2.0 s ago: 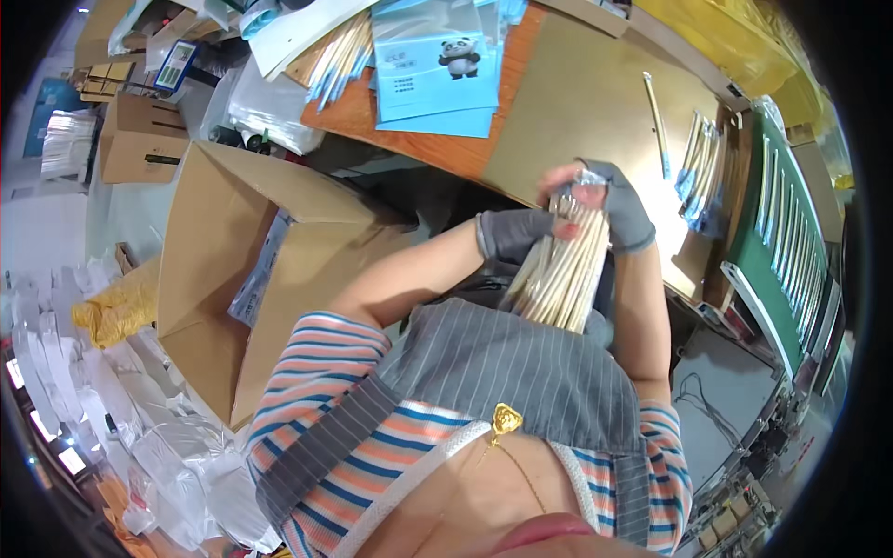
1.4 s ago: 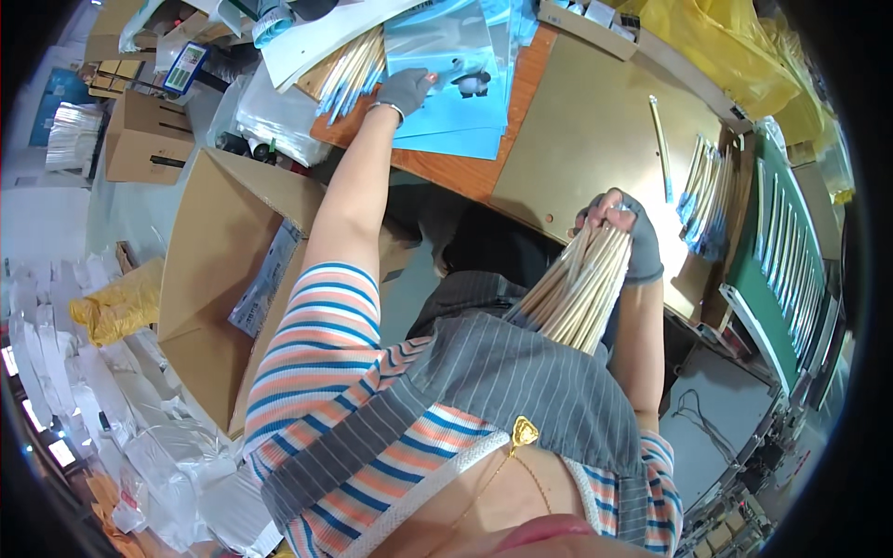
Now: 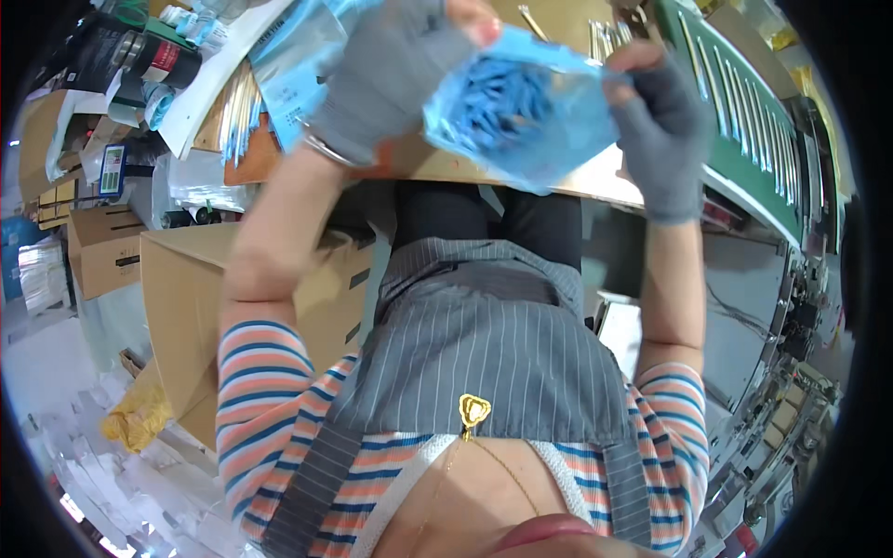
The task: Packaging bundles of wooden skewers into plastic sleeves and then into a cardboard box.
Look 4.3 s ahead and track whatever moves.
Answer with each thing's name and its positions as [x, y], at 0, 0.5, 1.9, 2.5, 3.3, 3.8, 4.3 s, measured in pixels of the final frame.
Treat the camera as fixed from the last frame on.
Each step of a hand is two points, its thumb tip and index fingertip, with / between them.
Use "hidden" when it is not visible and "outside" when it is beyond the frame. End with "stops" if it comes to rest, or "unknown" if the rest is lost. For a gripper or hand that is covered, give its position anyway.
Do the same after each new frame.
bundle of wrapped wooden skewers: [497, 102] [446, 10] [434, 70] stops
blue panda plastic sleeve: [519, 109] [466, 14] [436, 68] stops
left hand: [482, 53]/[479, 50] outside [530, 51]/[505, 28] [537, 53]/[512, 27] [529, 55]/[505, 32] [535, 64]/[513, 38] [573, 51]/[543, 40]
right hand: [579, 86]/[589, 70] outside [574, 153]/[598, 140] [574, 154]/[598, 142] [582, 158]/[601, 141] [762, 127]/[781, 154] [608, 34]/[644, 50]

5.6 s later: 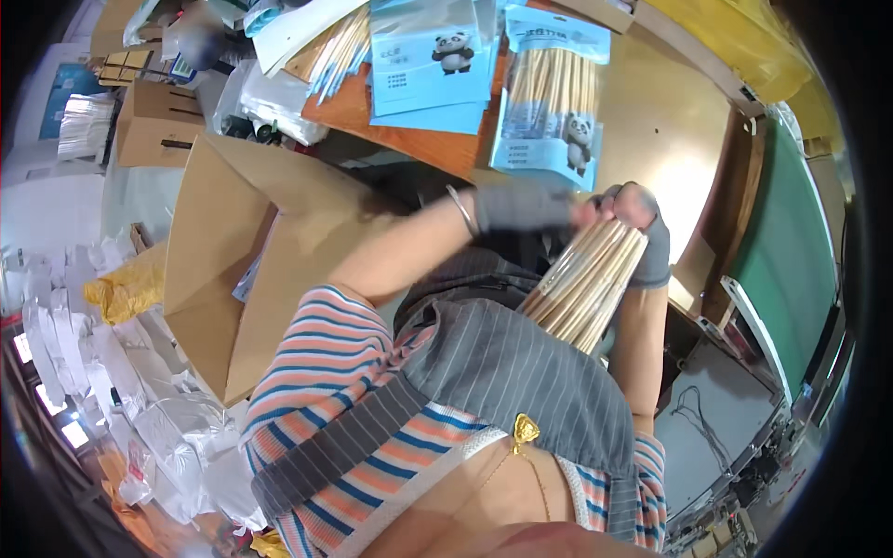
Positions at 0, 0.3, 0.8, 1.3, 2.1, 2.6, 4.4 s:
bundle of wrapped wooden skewers: [586, 282] [569, 277] [553, 274] [561, 288] [586, 67] [575, 90] hidden
blue panda plastic sleeve: [427, 53] [420, 53] [470, 20] [592, 144] [600, 75] [566, 97] hidden
left hand: [577, 226]/[576, 209] [432, 81]/[408, 72] [491, 51]/[481, 51] [590, 241]/[585, 227] [548, 23]/[561, 16] [554, 81]/[511, 82] [209, 104]/[222, 92]
right hand: [636, 206]/[623, 215] [621, 199]/[612, 209] [585, 185]/[563, 133] [599, 233]/[585, 220] [674, 89]/[672, 87] [611, 104]/[610, 115] [571, 206]/[598, 185]

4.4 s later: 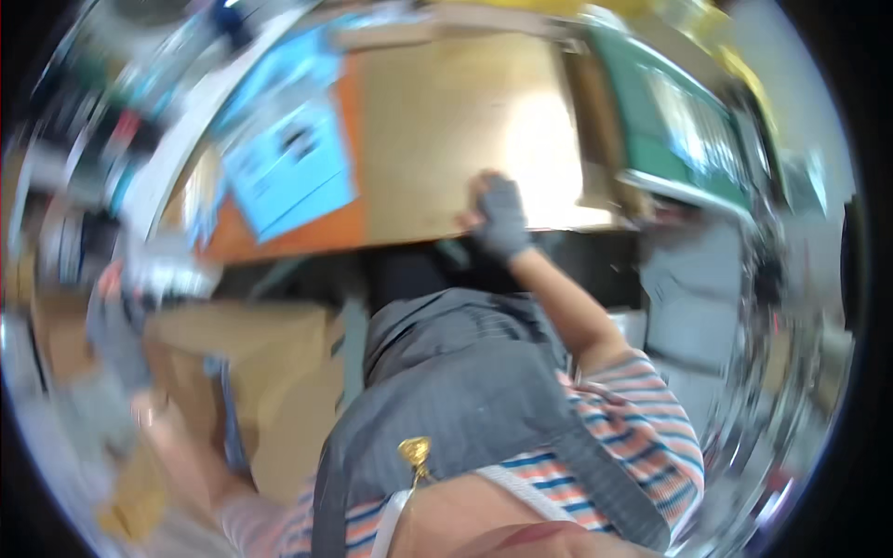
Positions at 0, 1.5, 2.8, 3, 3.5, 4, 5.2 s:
bundle of wrapped wooden skewers: hidden [556, 112] [556, 112] [551, 109] [479, 110] stops
left hand: [110, 290]/[115, 273] [428, 121]/[414, 105] [435, 125]/[421, 108] [445, 127]/[429, 110] [461, 120]/[437, 95] [444, 117]/[421, 93] [451, 122]/[421, 92]
right hand: [463, 213]/[474, 181] [446, 220]/[463, 185] [483, 160]/[513, 124] [542, 99]/[582, 89] [535, 109]/[539, 100] [538, 181]/[548, 171] [538, 180]/[550, 170]

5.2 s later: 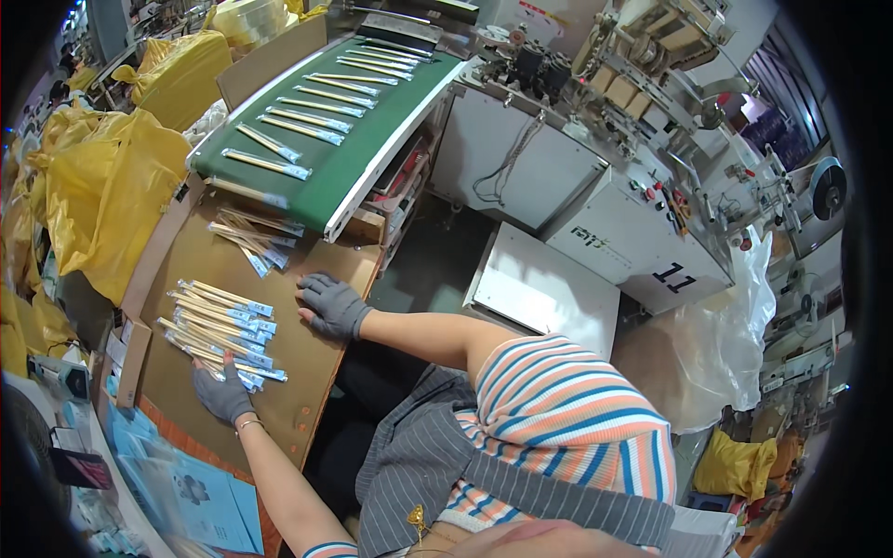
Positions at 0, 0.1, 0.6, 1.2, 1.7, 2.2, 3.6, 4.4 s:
bundle of wrapped wooden skewers: [223, 332] [223, 332] [223, 332] [223, 332] [223, 332] [223, 332] [241, 299] [209, 367]
left hand: [226, 354]/[193, 359] [225, 354]/[193, 359] [225, 353]/[193, 358] [227, 353]/[195, 357] [230, 351]/[197, 357] [231, 359]/[198, 363] [203, 304]/[207, 316] [252, 381]/[204, 353]
right hand: [304, 313]/[301, 295] [304, 313]/[301, 294] [305, 313]/[301, 295] [306, 313]/[301, 293] [307, 311]/[302, 292] [310, 317]/[303, 298] [218, 254]/[244, 227] [209, 401]/[176, 344]

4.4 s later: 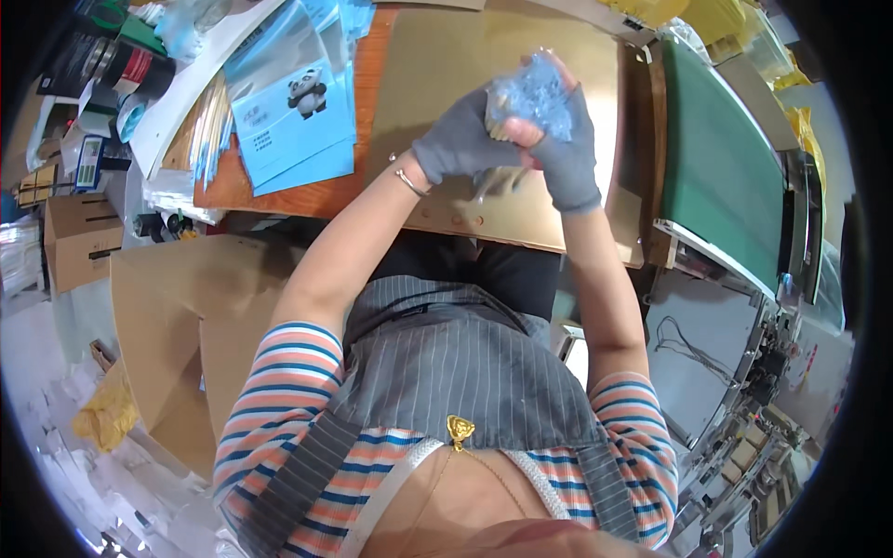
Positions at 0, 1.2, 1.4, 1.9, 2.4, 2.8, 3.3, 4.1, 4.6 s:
bundle of wrapped wooden skewers: [527, 114] [492, 302] [500, 306] [490, 295] [488, 291] [489, 292] [483, 123] [489, 5] [446, 12]
blue panda plastic sleeve: [285, 98] [293, 97] [280, 84] [407, 127] [494, 138] [482, 243] [481, 135] outside [445, 0]
left hand: [530, 174]/[534, 102] [303, 112]/[285, 116] [287, 102]/[280, 108] [464, 162]/[452, 167] [500, 212]/[482, 209] [480, 307]/[467, 301] [522, 2]/[491, 14] outside outside
right hand: [509, 132]/[542, 68] [503, 213]/[491, 207] [517, 218]/[498, 204] [497, 210]/[470, 180] [508, 191]/[494, 190] [523, 307]/[526, 305] [555, 95]/[570, 57] outside outside

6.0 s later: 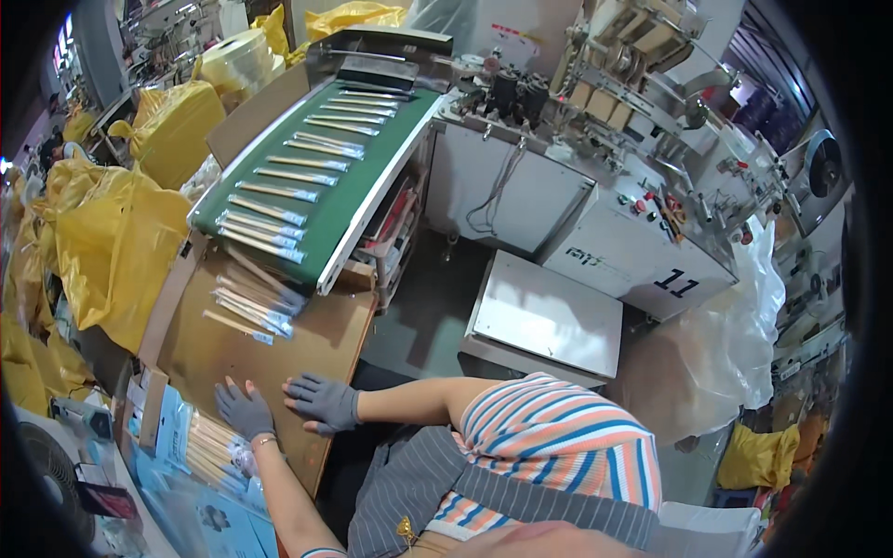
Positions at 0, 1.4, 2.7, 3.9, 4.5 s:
right hand: [310, 427]/[290, 399] [314, 421]/[294, 395] [315, 425]/[296, 401] [314, 423]/[295, 398] [248, 296]/[250, 256]

